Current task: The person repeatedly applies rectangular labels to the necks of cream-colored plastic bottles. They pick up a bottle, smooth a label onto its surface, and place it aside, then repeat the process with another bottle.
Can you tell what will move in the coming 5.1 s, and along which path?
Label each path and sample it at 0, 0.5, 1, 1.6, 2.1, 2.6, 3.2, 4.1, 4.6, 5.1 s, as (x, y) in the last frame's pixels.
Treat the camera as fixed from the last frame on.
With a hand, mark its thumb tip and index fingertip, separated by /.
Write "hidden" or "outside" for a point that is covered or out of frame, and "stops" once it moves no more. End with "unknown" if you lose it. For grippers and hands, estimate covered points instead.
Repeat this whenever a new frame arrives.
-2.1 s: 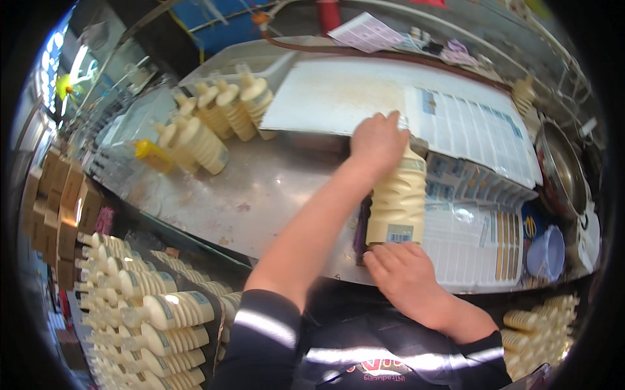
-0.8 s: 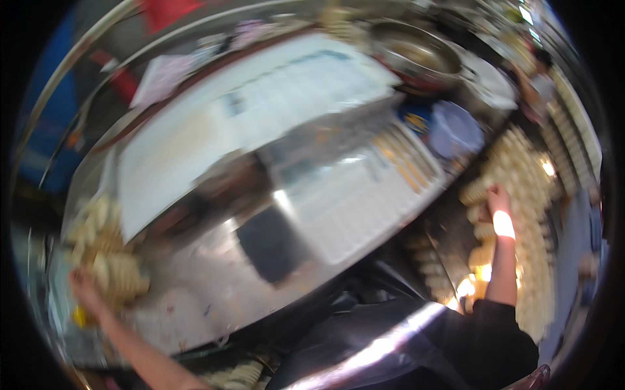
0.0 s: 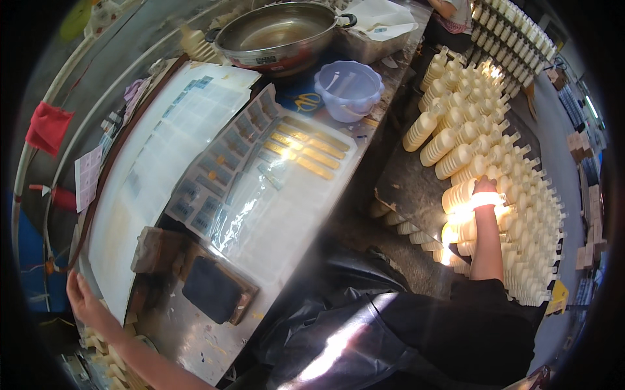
cream ribbed bottle: (463, 198) (422, 197) (222, 259) (191, 267) (190, 268) (180, 279) stops
brown scraper card: hidden (470, 202) (255, 222) (249, 281) (330, 236) (360, 213) (368, 221) (222, 272) (208, 253) (209, 260)
gold label strip: (314, 169) (314, 169) (314, 169) (314, 169) (314, 169) (314, 169) (327, 192) (169, 277) (159, 262) (161, 263)
left hand: (76, 275)/(73, 268) (213, 240)/(205, 219) (226, 283)/(206, 251) (196, 276)/(172, 275) (204, 296)/(168, 292) (254, 281)/(238, 267) (272, 271)/(261, 262) (157, 286)/(159, 280) (154, 275)/(157, 275) (151, 277)/(150, 272)
right hand: (476, 181)/(484, 182) (450, 175)/(454, 173) (194, 211)/(194, 185) (203, 274)/(203, 251) (301, 215)/(297, 208) (352, 190)/(339, 174) (345, 202)/(337, 196) (177, 257)/(184, 259) (170, 243)/(178, 242) (170, 244)/(179, 243)

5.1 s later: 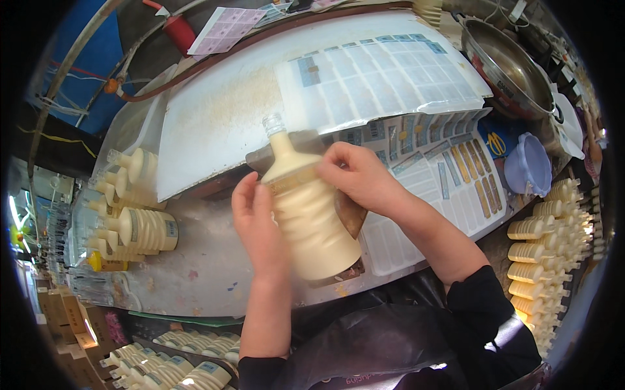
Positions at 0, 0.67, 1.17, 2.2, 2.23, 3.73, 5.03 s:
brown scraper card: (352, 214) (353, 202) (350, 211) (357, 203) (357, 203) (349, 209) (356, 211)
left hand: (262, 184)/(260, 176) (278, 176)/(269, 168) (281, 176)/(273, 167) (271, 175)/(264, 167) (270, 175)/(262, 166) (284, 172)/(274, 166) (259, 182)/(277, 165)
right hand: (318, 166)/(325, 171) (319, 162)/(319, 159) (312, 165)/(310, 157) (313, 159)/(310, 153) (315, 158)/(311, 153) (309, 164)/(308, 158) (319, 157)/(318, 152)

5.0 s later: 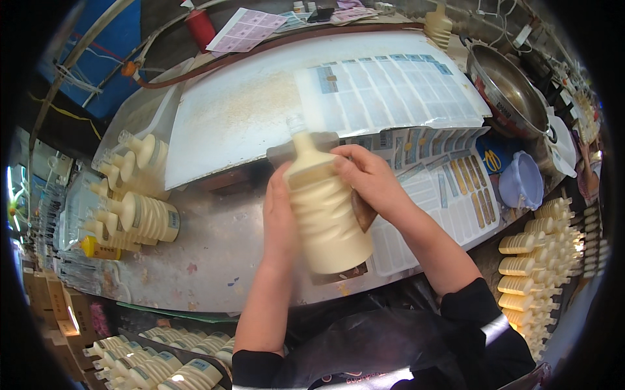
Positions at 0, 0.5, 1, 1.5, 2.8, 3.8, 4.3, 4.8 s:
brown scraper card: (364, 212) (364, 211) (367, 208) (372, 204) (370, 244) (356, 211) stops
left hand: (275, 177)/(292, 163) (288, 171)/(299, 169) (278, 180)/(296, 168) (289, 178)/(297, 168) (300, 206)/(289, 168) (291, 176)/(288, 165) (304, 167)/(289, 161) (305, 166)/(287, 159)
right hand: (335, 158)/(332, 155) (331, 168)/(334, 159) (336, 161)/(331, 155) (343, 161)/(336, 154) (346, 190)/(334, 169) (331, 161)/(322, 162) (327, 161)/(320, 157) (325, 173)/(320, 159)

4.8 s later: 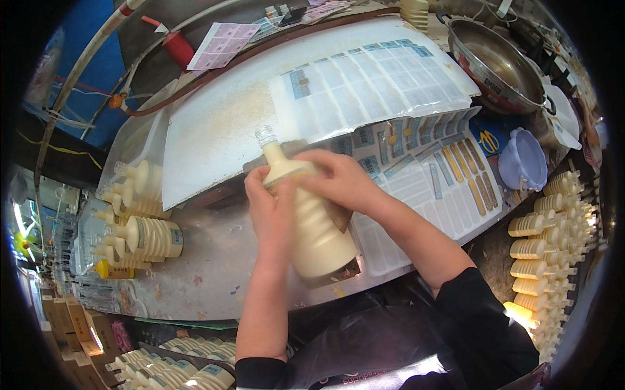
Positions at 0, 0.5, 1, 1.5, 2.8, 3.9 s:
brown scraper card: (341, 214) (339, 210) (341, 206) (328, 177) (347, 210) (263, 207)
gold label strip: (293, 179) (294, 178) (296, 178) (294, 181) (299, 180) (310, 175)
left hand: (283, 176)/(267, 170) (276, 175)/(268, 168) (277, 176)/(270, 168) (268, 183)/(273, 174) (268, 177)/(280, 174) (268, 199)/(283, 188)
right hand: (303, 180)/(300, 165) (303, 172)/(297, 163) (306, 164)/(299, 164) (328, 164)/(328, 146) (310, 173)/(317, 164) (280, 227)/(260, 219)

